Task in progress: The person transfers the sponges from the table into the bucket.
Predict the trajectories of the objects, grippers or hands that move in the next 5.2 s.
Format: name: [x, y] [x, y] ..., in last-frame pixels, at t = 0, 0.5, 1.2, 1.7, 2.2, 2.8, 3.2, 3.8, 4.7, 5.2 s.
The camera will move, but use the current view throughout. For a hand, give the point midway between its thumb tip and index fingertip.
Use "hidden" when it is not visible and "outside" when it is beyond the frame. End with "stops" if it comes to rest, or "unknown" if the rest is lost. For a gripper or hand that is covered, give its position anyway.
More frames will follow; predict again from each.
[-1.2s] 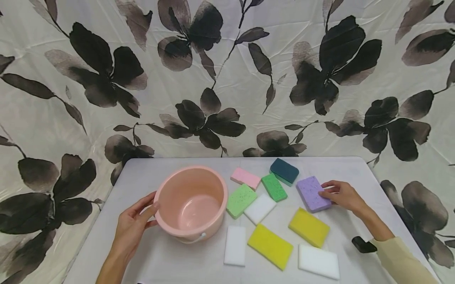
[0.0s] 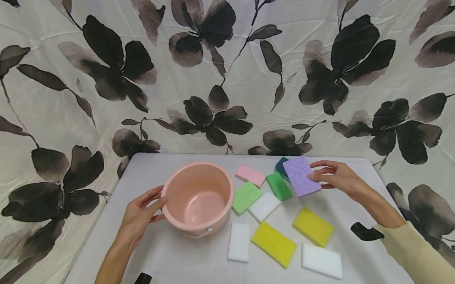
purple sponge: [301, 176] [284, 170] [250, 166] [225, 172] [207, 183] [194, 203] [198, 209] [200, 213] stops
right hand: [301, 171] [285, 164] [251, 159] [225, 164] [207, 175] [191, 193] [194, 201] [196, 207] [196, 190] [209, 176]

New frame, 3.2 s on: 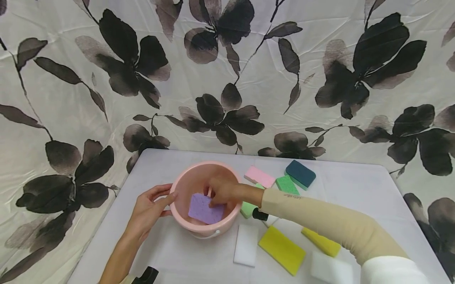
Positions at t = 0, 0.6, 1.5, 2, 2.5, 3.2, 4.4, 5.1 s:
right hand: [202, 201] [204, 207] [205, 190] [219, 177] [236, 169] [247, 165] [253, 174] [255, 172]

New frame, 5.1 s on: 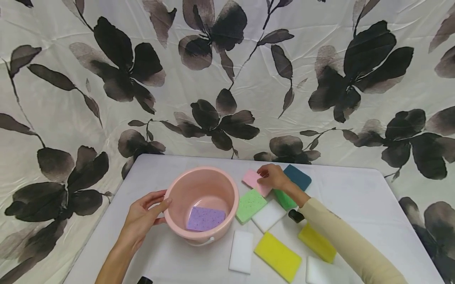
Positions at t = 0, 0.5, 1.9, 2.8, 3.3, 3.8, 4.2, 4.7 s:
pink sponge: [257, 182] [260, 182] [243, 166] [214, 190] [202, 206] [201, 216] [204, 220] [205, 220]
right hand: [251, 176] [253, 175] [239, 160] [209, 184] [198, 198] [195, 209] [196, 214] [196, 214]

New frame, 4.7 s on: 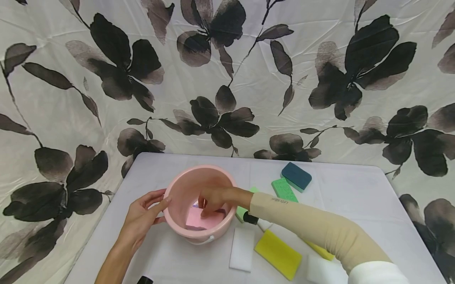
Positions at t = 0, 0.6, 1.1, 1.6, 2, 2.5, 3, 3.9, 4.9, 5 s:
light green sponge: [246, 207] [246, 207] [246, 207] [246, 207] [246, 207] [246, 207] [246, 207] [254, 200] [260, 194] [260, 193]
right hand: [196, 212] [196, 198] [205, 181] [219, 173] [231, 172] [235, 182] [235, 191] [239, 196] [253, 188] [254, 187]

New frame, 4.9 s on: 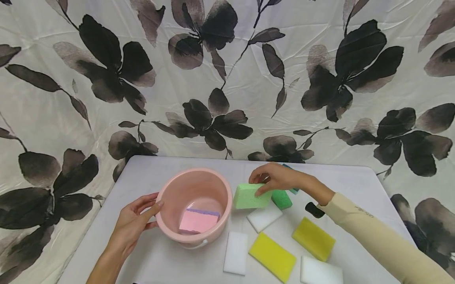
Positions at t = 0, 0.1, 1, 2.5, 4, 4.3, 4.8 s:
light green sponge: [252, 196] [253, 195] [247, 184] [201, 196] [204, 201] stops
right hand: [247, 190] [248, 189] [244, 174] [198, 188] [195, 197] [195, 197] [197, 192]

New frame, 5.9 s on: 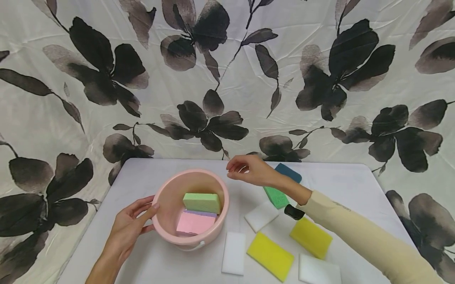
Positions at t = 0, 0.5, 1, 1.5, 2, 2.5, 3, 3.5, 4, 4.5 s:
white sponge: [262, 215] [262, 215] [262, 215] [262, 215] [262, 215] [263, 217] [264, 213] [257, 207] [251, 199] [239, 192]
right hand: [222, 173] [235, 179] [241, 192] [244, 208] [248, 213] [249, 212] [253, 207] [251, 198] [248, 188] [236, 180]

